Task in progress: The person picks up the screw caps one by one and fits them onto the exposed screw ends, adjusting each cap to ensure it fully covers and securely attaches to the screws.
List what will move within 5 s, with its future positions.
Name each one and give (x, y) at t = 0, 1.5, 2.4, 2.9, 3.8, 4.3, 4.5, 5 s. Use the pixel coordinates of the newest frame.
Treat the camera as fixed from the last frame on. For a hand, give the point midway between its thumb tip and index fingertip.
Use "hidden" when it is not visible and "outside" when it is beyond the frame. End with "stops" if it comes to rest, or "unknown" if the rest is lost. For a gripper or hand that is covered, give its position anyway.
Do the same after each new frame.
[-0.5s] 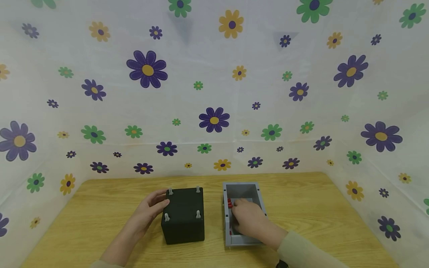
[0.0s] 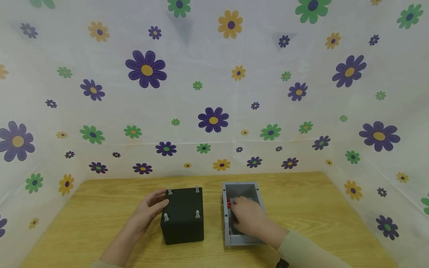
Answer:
red screw cap: (229, 205) hidden (229, 205) (224, 207) (211, 211) (204, 213) (201, 214) (199, 214)
right hand: (229, 213) (226, 210) (223, 203) (216, 204) (204, 207) (197, 210) (196, 211) (194, 211)

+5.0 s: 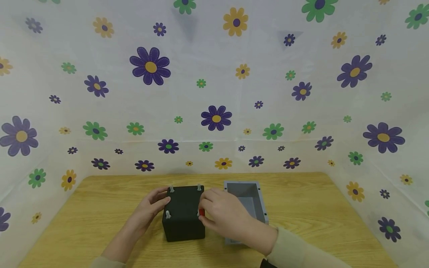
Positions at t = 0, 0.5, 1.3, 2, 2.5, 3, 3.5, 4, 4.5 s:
right hand: (196, 209) (194, 208) (191, 207) (191, 205) (194, 206) (199, 204) (206, 203) (214, 202) (220, 201)

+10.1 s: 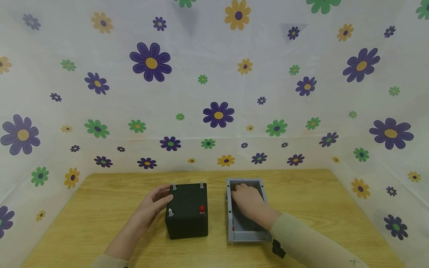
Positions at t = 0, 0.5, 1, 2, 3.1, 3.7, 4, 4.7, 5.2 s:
right hand: (229, 194) (230, 196) (228, 198) (229, 196) (231, 192) (230, 189) (228, 188) (223, 189) (218, 188)

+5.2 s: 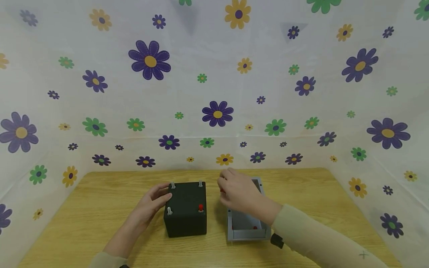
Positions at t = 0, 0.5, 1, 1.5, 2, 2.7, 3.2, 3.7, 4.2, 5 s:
red screw cap: hidden (218, 188) (216, 188) (213, 186) (210, 184) (207, 183) (205, 182) (204, 182) stops
right hand: (217, 187) (212, 186) (211, 185) (209, 184) (205, 182) (202, 181) (200, 180) (199, 180) (199, 180) (196, 178)

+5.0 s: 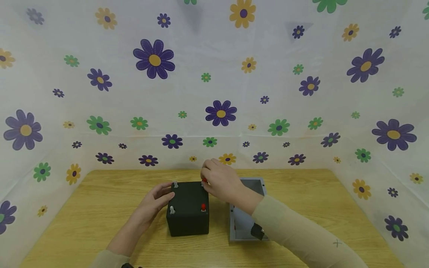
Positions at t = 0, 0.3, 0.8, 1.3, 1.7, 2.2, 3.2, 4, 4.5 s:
right hand: (198, 178) (198, 178) (196, 180) (198, 178) (199, 179) (199, 179) (207, 181) (217, 184) (223, 186)

